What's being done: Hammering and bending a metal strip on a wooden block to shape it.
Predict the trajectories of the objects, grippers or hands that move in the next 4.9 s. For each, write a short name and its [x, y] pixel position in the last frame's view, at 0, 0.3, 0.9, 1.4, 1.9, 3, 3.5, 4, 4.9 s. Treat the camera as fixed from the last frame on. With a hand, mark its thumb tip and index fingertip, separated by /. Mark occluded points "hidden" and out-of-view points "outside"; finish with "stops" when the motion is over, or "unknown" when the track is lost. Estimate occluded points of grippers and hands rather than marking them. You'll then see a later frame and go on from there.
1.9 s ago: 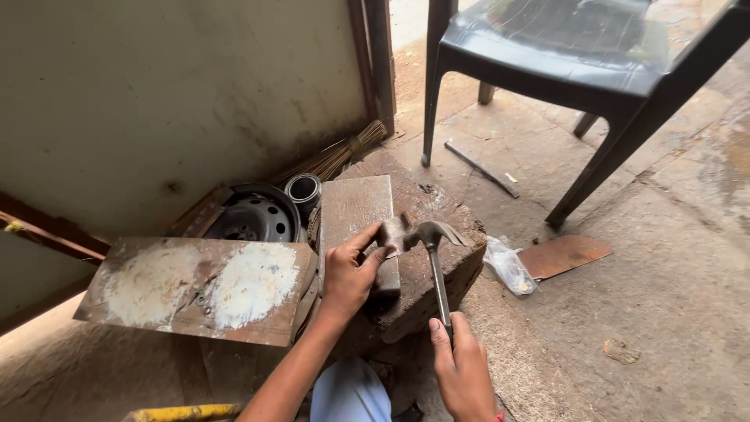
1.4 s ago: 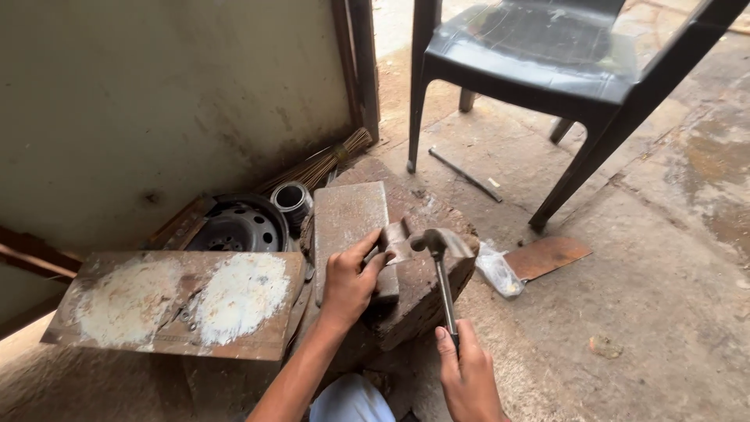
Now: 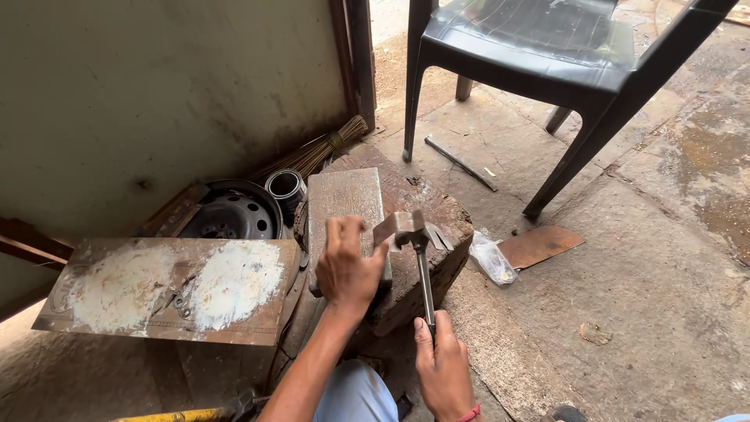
claw hammer with black grip: [424, 281] [419, 290] [426, 284] [431, 284] [424, 287] [420, 294] [422, 290] [424, 287] [442, 273]
small bent metal strip: [396, 226] [391, 221] [383, 228] [363, 228] [380, 222] [396, 228] stops
left hand: [378, 245]/[370, 234] [383, 239]/[369, 252] [375, 242]/[366, 233] [369, 228]/[360, 215] [373, 230]/[384, 216] [400, 235]/[394, 221] [380, 189]/[394, 221] [375, 180]/[392, 218] [386, 182]/[393, 217]
right hand: [420, 321]/[425, 330] [418, 328]/[421, 339] [419, 322]/[422, 331] [425, 326]/[428, 334] [420, 326]/[422, 333] [418, 330]/[424, 334] [425, 328]/[434, 334] [428, 328]/[431, 334] [440, 316]/[443, 324]

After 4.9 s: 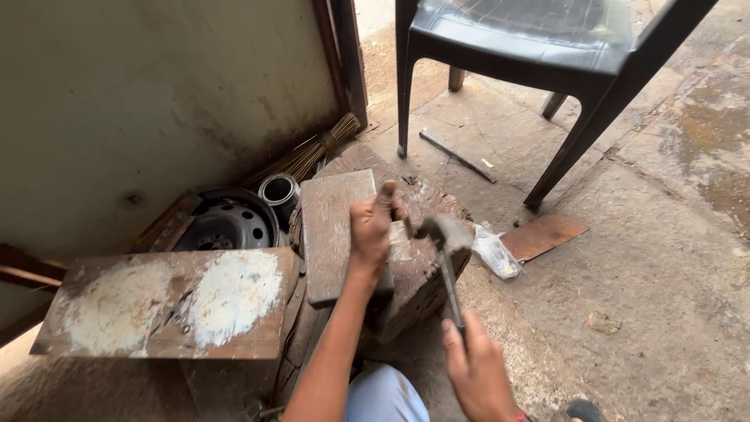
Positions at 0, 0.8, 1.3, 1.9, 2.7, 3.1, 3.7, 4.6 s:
claw hammer with black grip: [449, 280] [454, 289] [470, 280] [443, 299] [459, 300] [457, 291] [461, 307] [461, 299]
small bent metal strip: [398, 237] [396, 244] [385, 253] [387, 248] [389, 257] [392, 254] [390, 263] [378, 249]
left hand: [385, 191]/[394, 225] [368, 193]/[387, 222] [358, 205]/[373, 234] [364, 196]/[382, 232] [373, 204]/[379, 244] [375, 201]/[382, 245] [369, 205]/[377, 247] [354, 200]/[364, 242]
right hand: [451, 326]/[454, 334] [450, 340]/[450, 351] [460, 337]/[461, 347] [442, 336]/[439, 349] [453, 337]/[451, 355] [455, 335]/[455, 338] [469, 344]/[459, 356] [448, 352]/[439, 364]

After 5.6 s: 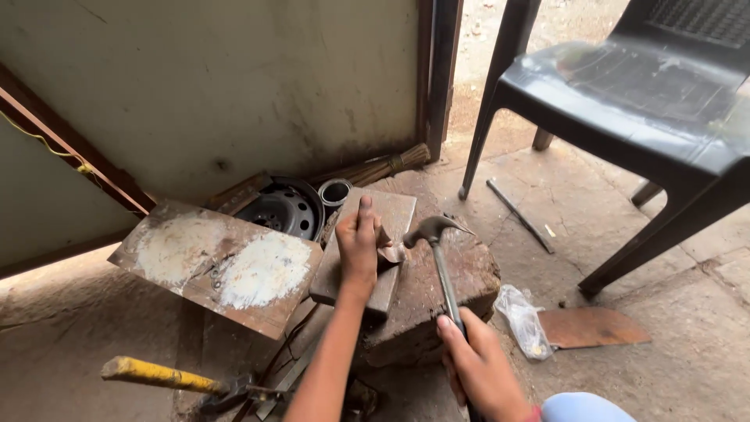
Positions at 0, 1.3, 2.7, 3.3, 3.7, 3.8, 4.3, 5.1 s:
claw hammer with black grip: [446, 287] [449, 278] [466, 279] [451, 329] [415, 329] [411, 330] [417, 344] [445, 343]
small bent metal strip: [388, 250] [372, 255] [376, 292] [386, 275] stops
left hand: [367, 202]/[374, 237] [365, 278]/[367, 277] [343, 266]/[356, 258] [353, 267]/[364, 261] [379, 276]/[368, 259] [382, 277]/[368, 258] [379, 280]/[373, 255] [376, 279]/[370, 253]
right hand: [444, 320]/[448, 340] [431, 294]/[442, 308] [463, 298]/[458, 312] [447, 355]/[438, 371] [394, 353]/[386, 370] [391, 352]/[382, 368] [403, 372]/[387, 386] [425, 367]/[405, 382]

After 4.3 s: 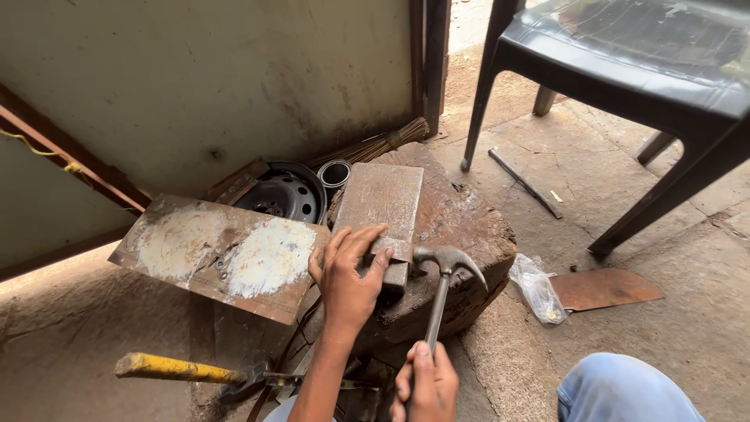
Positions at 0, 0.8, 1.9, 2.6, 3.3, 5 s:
claw hammer with black grip: [436, 314] [464, 310] [430, 320] [543, 254] [468, 281] hidden
small bent metal strip: [393, 249] [397, 246] [384, 248] [400, 252] [355, 252] [325, 304]
left hand: [393, 253]/[384, 229] [390, 253]/[380, 228] [405, 259]/[376, 227] [425, 253]/[369, 225] [335, 253]/[353, 229] [307, 310]/[309, 298]
right hand: [424, 343]/[410, 359] [447, 336]/[428, 353] [422, 348]/[408, 370] [537, 287]/[523, 310] [471, 317]/[464, 329] unknown

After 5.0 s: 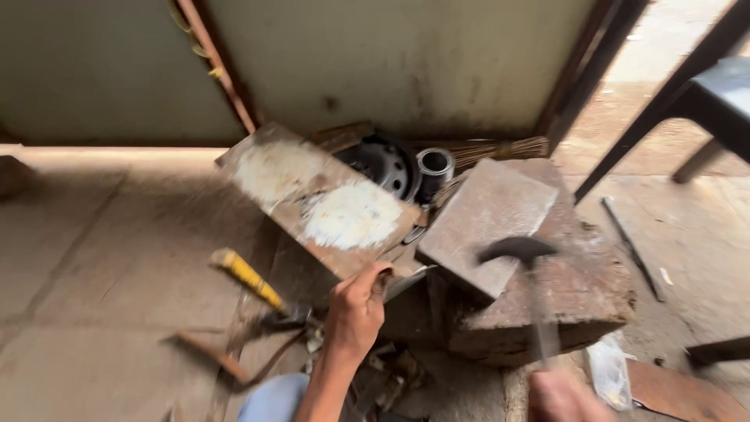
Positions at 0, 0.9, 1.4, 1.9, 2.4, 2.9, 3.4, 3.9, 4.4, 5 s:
claw hammer with black grip: hidden hidden [441, 339] [453, 350] [530, 340] [465, 353] [451, 349] [456, 352] [607, 321] [529, 316]
small bent metal strip: [401, 272] [341, 285] [328, 285] [340, 289] [334, 299] [365, 287] [362, 286] [354, 276] [509, 241] [511, 232]
left hand: [382, 271]/[388, 260] [335, 282]/[336, 282] [313, 290]/[317, 292] [320, 291]/[325, 294] [329, 297]/[331, 297] [343, 290]/[345, 295] [345, 287]/[345, 287] [338, 280]/[344, 280] [513, 255]/[529, 232] [512, 234]/[507, 206]

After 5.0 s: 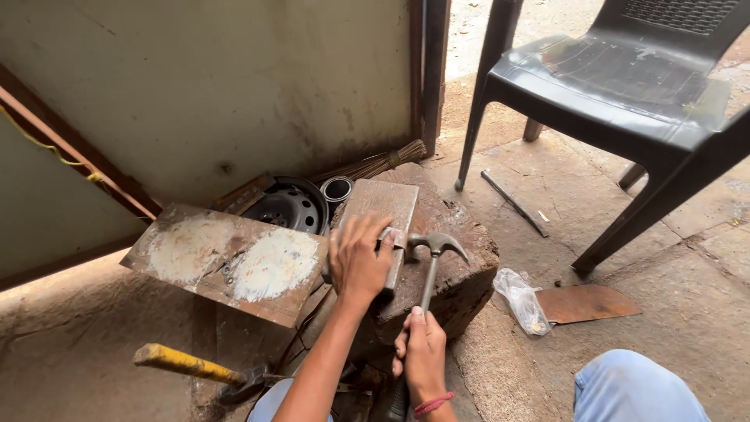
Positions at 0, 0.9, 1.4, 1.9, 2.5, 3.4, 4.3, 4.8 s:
claw hammer with black grip: [427, 298] [460, 288] [508, 292] [505, 287] [512, 292] [466, 267] [445, 283] [445, 283]
small bent metal strip: [395, 237] [394, 243] [394, 223] [404, 231] [411, 231] [388, 211] [371, 299] [336, 361]
left hand: [395, 238]/[387, 218] [380, 248]/[384, 225] [376, 229]/[376, 218] [389, 235]/[385, 215] [396, 236]/[394, 225] [358, 225]/[364, 214] [342, 321]/[359, 304] [294, 347]/[346, 347]
right hand: [421, 308]/[409, 327] [452, 289]/[438, 304] [500, 292]/[492, 310] [497, 290]/[492, 308] [502, 291]/[498, 309] [458, 299]/[476, 272] [407, 310]/[398, 287] [375, 368]/[364, 359]

